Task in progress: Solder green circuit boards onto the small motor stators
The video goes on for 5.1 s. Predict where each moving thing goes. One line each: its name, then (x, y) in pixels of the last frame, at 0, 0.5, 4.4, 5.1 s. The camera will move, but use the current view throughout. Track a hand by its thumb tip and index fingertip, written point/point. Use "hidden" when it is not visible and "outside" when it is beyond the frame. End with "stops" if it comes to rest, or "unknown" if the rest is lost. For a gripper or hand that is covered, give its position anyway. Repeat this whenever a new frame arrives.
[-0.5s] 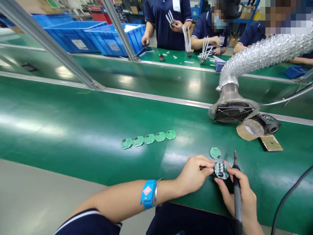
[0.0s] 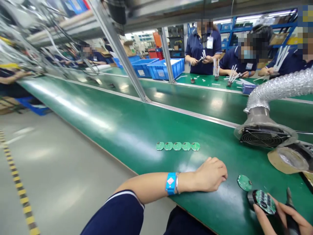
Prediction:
stator with green board attached: (262, 202) hidden (195, 104) (195, 104)
small copper-wound motor stator: hidden hidden (178, 97) (185, 97)
left hand: (223, 178)/(224, 177) (190, 175)/(188, 153) (185, 105)/(179, 99) (189, 99)/(186, 97)

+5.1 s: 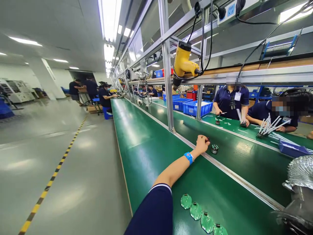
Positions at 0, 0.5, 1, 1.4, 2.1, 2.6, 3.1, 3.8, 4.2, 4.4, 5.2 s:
small copper-wound motor stator: (207, 140) outside outside outside outside outside outside outside outside outside hidden
left hand: (210, 143)/(208, 140) outside outside outside outside outside outside outside outside outside outside

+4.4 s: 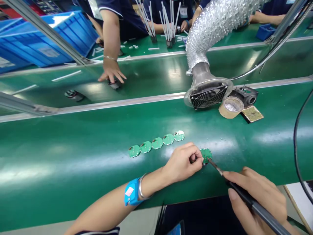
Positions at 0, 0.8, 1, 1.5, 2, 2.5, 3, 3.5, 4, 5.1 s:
soldering iron: (247, 198) (235, 203) (235, 202) (243, 180) (224, 167) (218, 170) (248, 201) (243, 202) (242, 202) (224, 165)
left hand: (199, 159)/(200, 162) (200, 158)/(200, 161) (200, 158)/(201, 162) (200, 158)/(200, 160) (202, 166)/(200, 165) (204, 164)/(200, 165) (201, 164)/(202, 165) (200, 163)/(202, 166) (199, 163)/(202, 166) (200, 173)/(204, 171)
right hand: (233, 187)/(225, 174) (226, 189)/(218, 180) (226, 189)/(217, 180) (227, 169)/(223, 157) (212, 163)/(207, 155) (210, 164)/(203, 159) (238, 191)/(228, 177) (236, 193)/(223, 182) (233, 192)/(222, 182) (211, 161)/(206, 152)

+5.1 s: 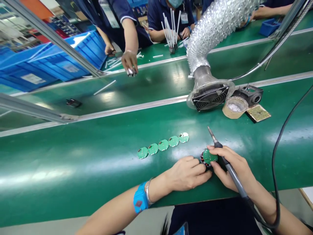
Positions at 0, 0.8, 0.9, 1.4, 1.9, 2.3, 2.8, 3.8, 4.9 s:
soldering iron: (228, 166) (229, 154) (232, 158) (229, 165) (227, 162) (219, 158) (244, 171) (252, 179) (225, 165)
small copper-wound motor stator: (131, 72) (120, 93) (134, 94) (168, 118) stops
left hand: (205, 174)/(209, 172) (131, 91)/(127, 89) (144, 98)/(139, 93) (195, 167)/(202, 170) (209, 161)/(207, 161) (208, 159)/(206, 161) (204, 159)/(204, 160) (203, 159)/(204, 160) (209, 164)/(205, 157)
right hand: (215, 162)/(210, 153) (220, 164)/(218, 151) (220, 163)/(219, 151) (216, 164)/(214, 153) (216, 161)/(211, 152) (214, 156)/(205, 146) (228, 160)/(219, 145) (240, 178)/(228, 171) (212, 155)/(204, 158)

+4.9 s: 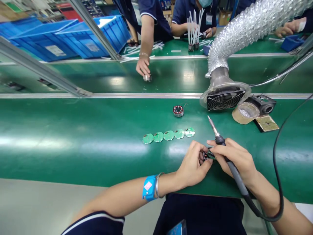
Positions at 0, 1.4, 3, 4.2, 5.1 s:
soldering iron: (230, 163) hidden hidden (225, 170) (227, 172)
round green circuit board: (209, 154) hidden (219, 161) (213, 159) (210, 158)
small copper-wound motor stator: (205, 157) hidden (215, 163) (209, 161) (208, 160)
small copper-wound motor stator: (147, 78) (129, 76) (163, 109) stops
left hand: (211, 161)/(208, 154) (139, 80)/(134, 76) (219, 171)/(221, 156) (214, 166)/(218, 152) (207, 154)/(203, 156)

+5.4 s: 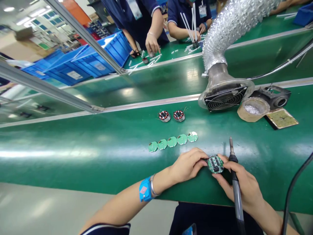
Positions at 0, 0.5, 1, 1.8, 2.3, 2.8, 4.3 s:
soldering iron: (236, 181) (235, 179) (243, 180) (266, 163) hidden hidden (241, 157)
round green circuit board: (216, 164) (216, 164) (215, 164) (214, 164) (173, 80) (151, 76) (151, 76)
small copper-wound motor stator: (214, 166) (214, 166) (214, 166) (210, 166) (174, 83) (153, 80) (153, 80)
strip of five green circuit boards: (172, 142) (172, 142) (172, 142) (172, 142) (172, 142) (179, 147) (217, 148)
left hand: (206, 162)/(208, 160) (204, 164)/(208, 167) (206, 178)/(209, 155) (217, 175)/(215, 150) (178, 83)/(174, 76) (179, 152)/(176, 148) (213, 151)/(213, 152)
right hand: (219, 173)/(222, 166) (219, 172)/(222, 167) (220, 175)/(229, 163) (244, 165)/(245, 155) unknown

